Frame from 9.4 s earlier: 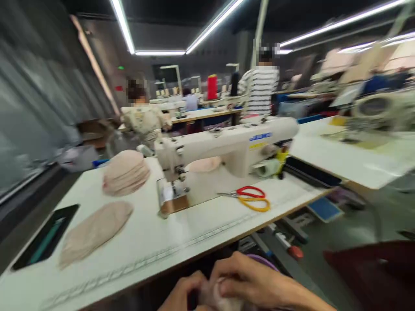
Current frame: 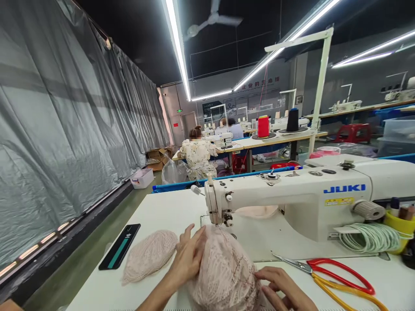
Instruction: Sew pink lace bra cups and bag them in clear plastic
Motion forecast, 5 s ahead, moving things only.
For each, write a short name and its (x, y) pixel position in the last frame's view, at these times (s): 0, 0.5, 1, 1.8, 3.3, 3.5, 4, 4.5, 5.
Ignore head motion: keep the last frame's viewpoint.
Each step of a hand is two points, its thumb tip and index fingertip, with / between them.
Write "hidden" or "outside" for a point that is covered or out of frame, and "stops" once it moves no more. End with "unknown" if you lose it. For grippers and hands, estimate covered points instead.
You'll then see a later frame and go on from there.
thick stack of pink lace bra cups: (224, 270) (228, 267) (235, 265) (240, 262) (236, 267) stops
left hand: (203, 250)/(205, 229) (242, 293)/(237, 262) (240, 266)/(251, 270) (237, 267)/(249, 265) (251, 294)/(257, 280) (245, 283)/(255, 279) (245, 281)/(262, 275) (248, 285)/(261, 278) (241, 277)/(251, 282)

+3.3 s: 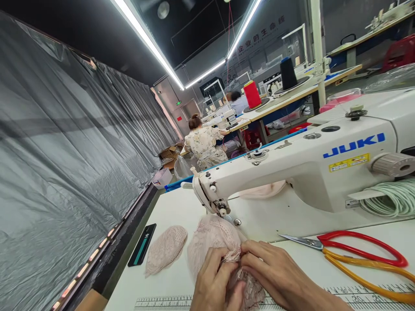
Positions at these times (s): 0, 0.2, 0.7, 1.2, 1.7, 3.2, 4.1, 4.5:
left hand: (238, 281)/(244, 267) (231, 271)/(241, 267) (230, 270)/(248, 262) (233, 274)/(247, 265) (229, 265)/(239, 270) (231, 267)/(245, 268) (234, 270)/(247, 254) (239, 280)/(245, 261)
right hand: (249, 262)/(244, 270) (247, 257)/(242, 267) (252, 263)/(250, 273) (249, 264)/(250, 275) (256, 257)/(248, 259) (249, 260)/(249, 271) (248, 261)/(248, 271) (250, 259)/(247, 270)

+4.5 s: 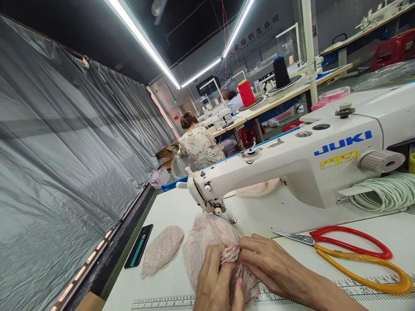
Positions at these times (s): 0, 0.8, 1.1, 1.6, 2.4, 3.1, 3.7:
left hand: (233, 279)/(239, 259) (225, 265)/(235, 269) (235, 271)/(238, 267) (226, 267)/(243, 265) (231, 266)/(240, 269) (240, 273)/(240, 270) (227, 267)/(241, 270)
right hand: (244, 257)/(241, 268) (251, 259)/(245, 262) (241, 254)/(242, 264) (253, 257)/(243, 263) (243, 252)/(249, 266) (248, 254)/(249, 266) (252, 258)/(253, 268)

